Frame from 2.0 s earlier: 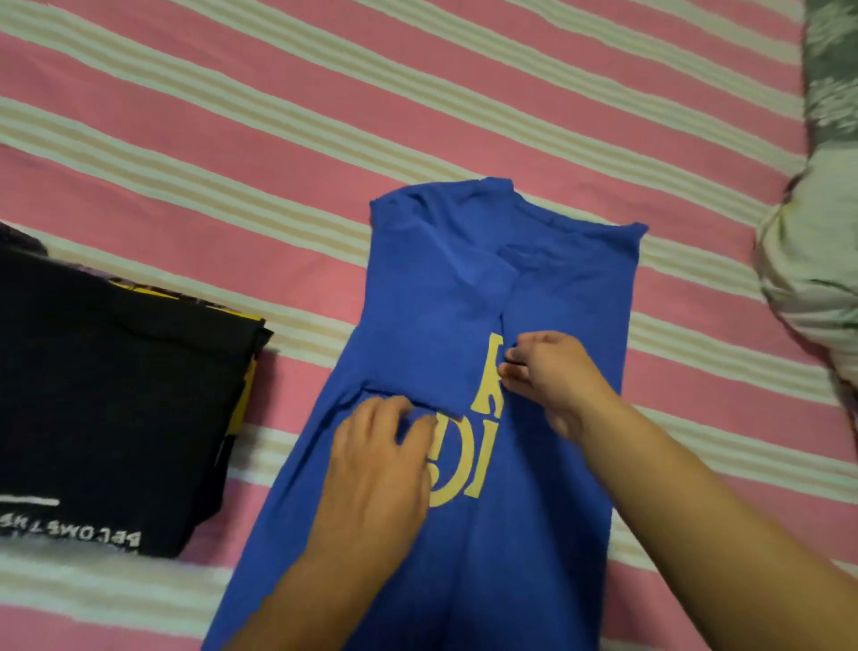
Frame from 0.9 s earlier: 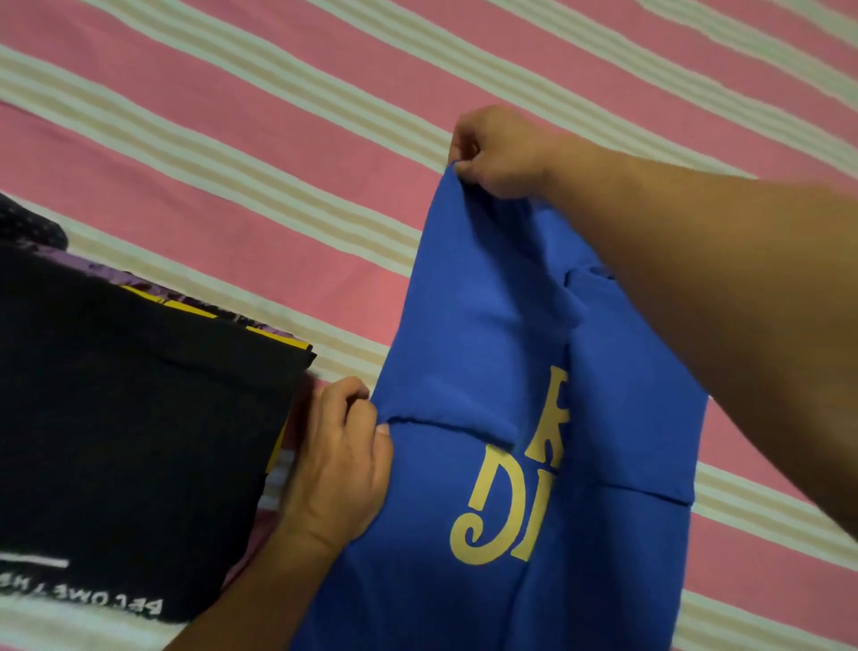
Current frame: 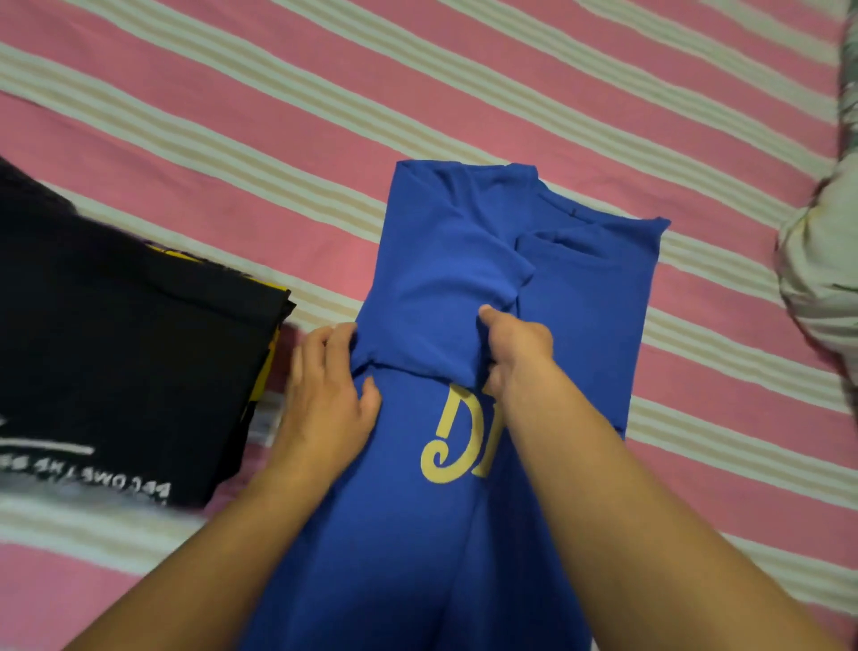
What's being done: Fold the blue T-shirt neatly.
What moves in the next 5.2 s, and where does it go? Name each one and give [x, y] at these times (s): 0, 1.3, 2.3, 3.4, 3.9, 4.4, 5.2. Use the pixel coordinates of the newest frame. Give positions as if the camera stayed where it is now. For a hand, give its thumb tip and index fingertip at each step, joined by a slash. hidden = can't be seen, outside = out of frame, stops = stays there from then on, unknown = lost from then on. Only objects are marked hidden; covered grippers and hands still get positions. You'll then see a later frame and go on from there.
blue T-shirt: [469, 423] [440, 491] [452, 478] [528, 455] [548, 466] [544, 494] [558, 467]
left hand: [365, 386]/[348, 340] outside outside outside outside outside outside
right hand: [471, 311]/[478, 322] [446, 378]/[461, 394] [502, 304]/[508, 310] [671, 333]/[664, 333] [731, 361]/[739, 344] outside outside

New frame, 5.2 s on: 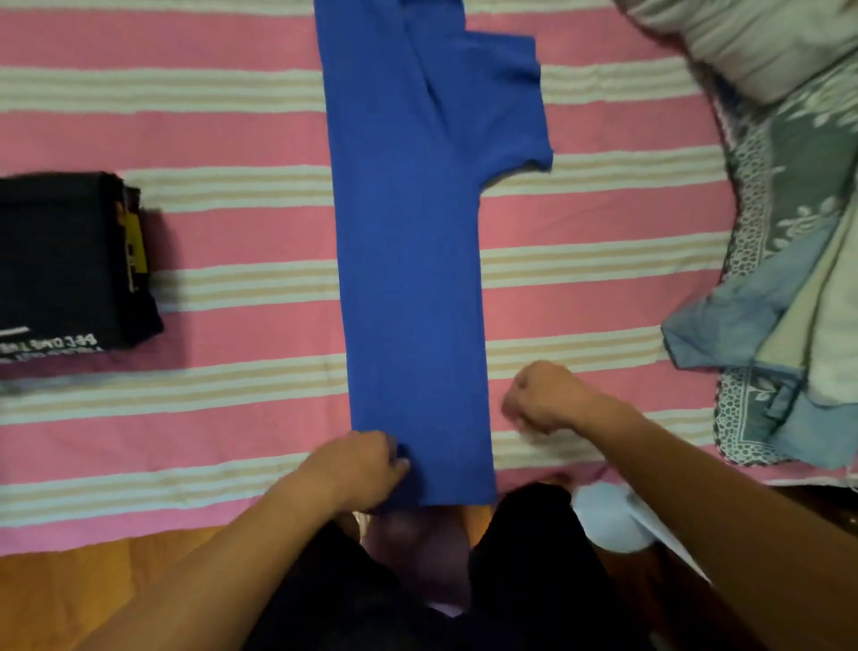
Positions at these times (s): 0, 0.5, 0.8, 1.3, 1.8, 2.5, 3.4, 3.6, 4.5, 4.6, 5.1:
blue T-shirt: [413, 235] [411, 204] [410, 167] [412, 167] [416, 193] [401, 194] [403, 187] [405, 190] [413, 290] [412, 291] [411, 282]
left hand: [401, 455]/[385, 463] [383, 96]/[369, 69] [394, 65]/[375, 20] [406, 48]/outside [453, 137]/[435, 78] [366, 89]/[374, 93] [331, 45]/[324, 60] [332, 10]/[315, 38] [343, 218]/[340, 210] [350, 223]/[345, 215] [352, 168]/[344, 146]
right hand: [507, 404]/[517, 419] [516, 38]/[523, 67] [569, 69]/[572, 75] [546, 100]/[542, 92] [559, 116]/[547, 118] [413, 203]/[415, 171] [474, 16]/[481, 22] [455, 9]/[463, 27] [471, 211]/[478, 201] [469, 213]/[477, 203] [473, 152]/[471, 129]

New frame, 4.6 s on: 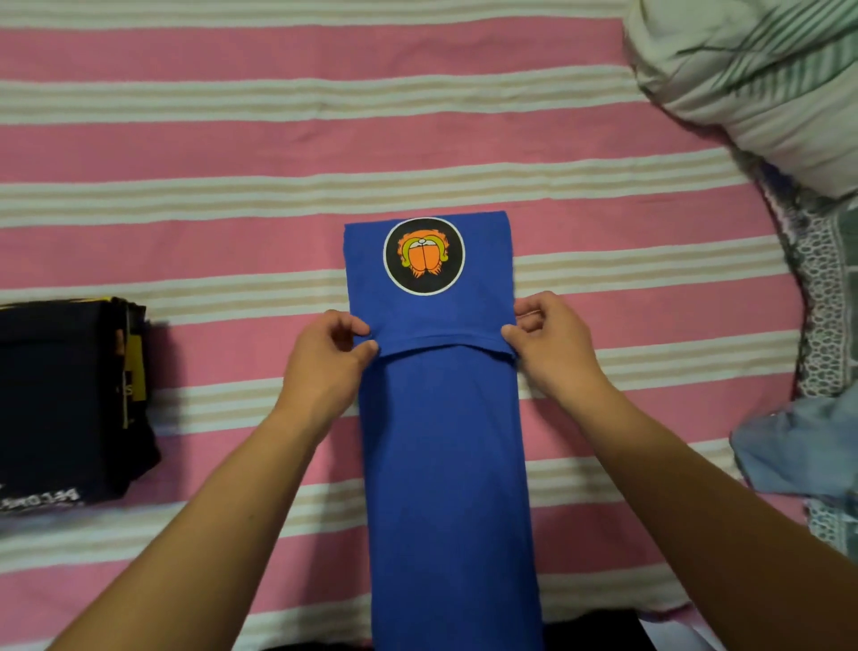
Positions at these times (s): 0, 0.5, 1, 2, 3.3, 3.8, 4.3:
blue T-shirt: [442, 416] [441, 408] [441, 419] [454, 540] [449, 485] [447, 478] [456, 650]
left hand: [372, 340]/[367, 332] [376, 288]/[367, 260] [440, 306]/[424, 246] outside [450, 570]/[432, 492] [422, 603]/[433, 547] outside
right hand: [504, 324]/[513, 313] [510, 265]/[506, 239] [444, 295]/[448, 245] outside [472, 553]/[478, 480] [498, 585]/[471, 530] outside

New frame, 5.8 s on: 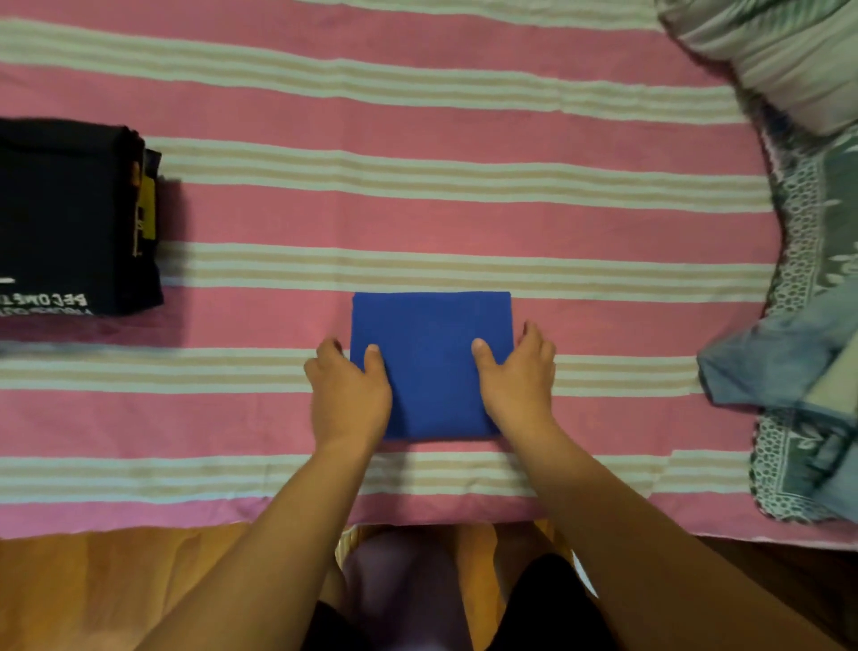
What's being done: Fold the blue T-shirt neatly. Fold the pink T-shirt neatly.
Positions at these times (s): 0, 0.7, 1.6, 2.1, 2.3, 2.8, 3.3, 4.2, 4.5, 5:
blue T-shirt: [432, 362] [143, 497] [18, 404] [37, 401] stops
pink T-shirt with colorful letters: hidden hidden hidden outside outside outside outside outside hidden [518, 84]
left hand: [368, 345]/[343, 349] [21, 499]/[33, 512] [66, 410]/[28, 362] [212, 516]/[233, 432] [705, 460]/[670, 392] outside outside unknown
right hand: [479, 340]/[530, 322] [182, 468]/[186, 453] [147, 397]/[152, 405] [437, 523]/[421, 527] [856, 562]/[835, 579] outside outside unknown

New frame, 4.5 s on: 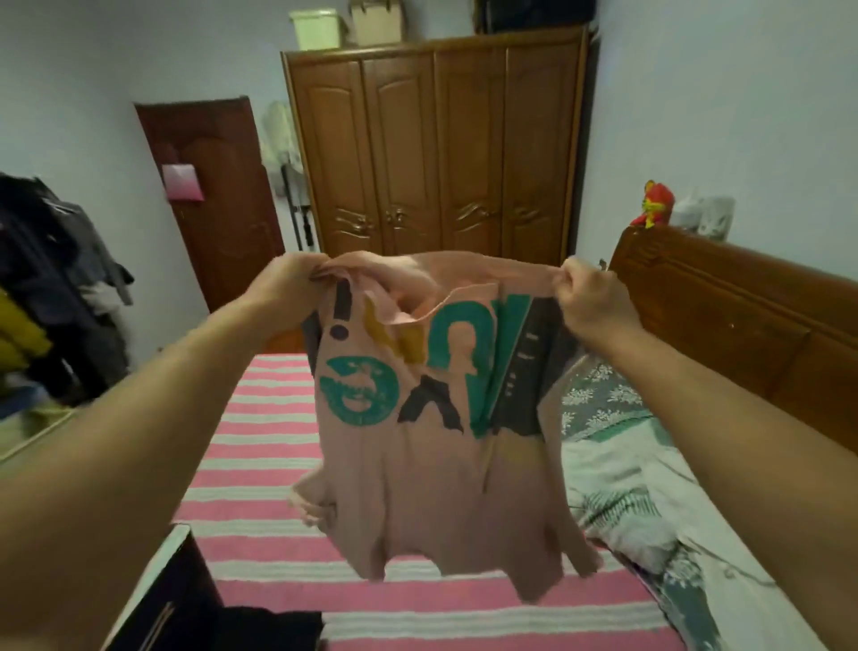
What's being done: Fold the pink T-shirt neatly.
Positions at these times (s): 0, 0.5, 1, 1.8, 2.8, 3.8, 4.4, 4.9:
pink T-shirt with colorful letters: [440, 416] [462, 594] outside [472, 610] outside outside [445, 563] [447, 620]
left hand: [335, 284]/[344, 292] [323, 644]/outside outside [268, 641]/[294, 623] [522, 601]/[530, 585] [473, 497]/[474, 534] [286, 395]/[305, 395] [207, 631]/outside
right hand: [555, 264]/[558, 286] [639, 644]/[630, 637] outside [709, 597]/[695, 580] [520, 609]/[535, 589] [533, 618]/[544, 628] [598, 541]/[594, 534] [640, 544]/[652, 550]

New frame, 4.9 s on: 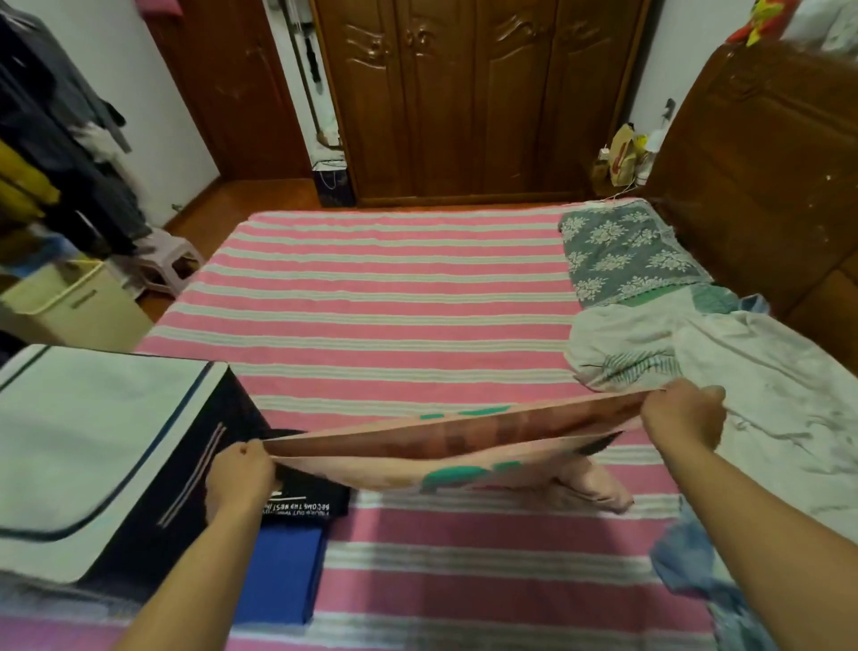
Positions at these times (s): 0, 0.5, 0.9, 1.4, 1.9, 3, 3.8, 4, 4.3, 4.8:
pink T-shirt with colorful letters: [469, 450] [463, 496] [486, 576] [492, 588] [483, 398] [474, 458] [479, 493] [479, 488] [479, 488] [497, 461]
left hand: [255, 445]/[274, 464] [278, 552]/[297, 532] outside outside [303, 300]/[315, 290] [348, 579]/[357, 562] [349, 637]/[351, 632] [366, 609]/[357, 618] [495, 443]/[491, 438] [525, 406]/[521, 388]
right hand: [675, 397]/[685, 403] [687, 528]/[659, 508] outside outside [705, 330]/[687, 324] [619, 592]/[609, 577] outside [628, 613]/[621, 612] [602, 444]/[604, 446] [617, 442]/[624, 451]

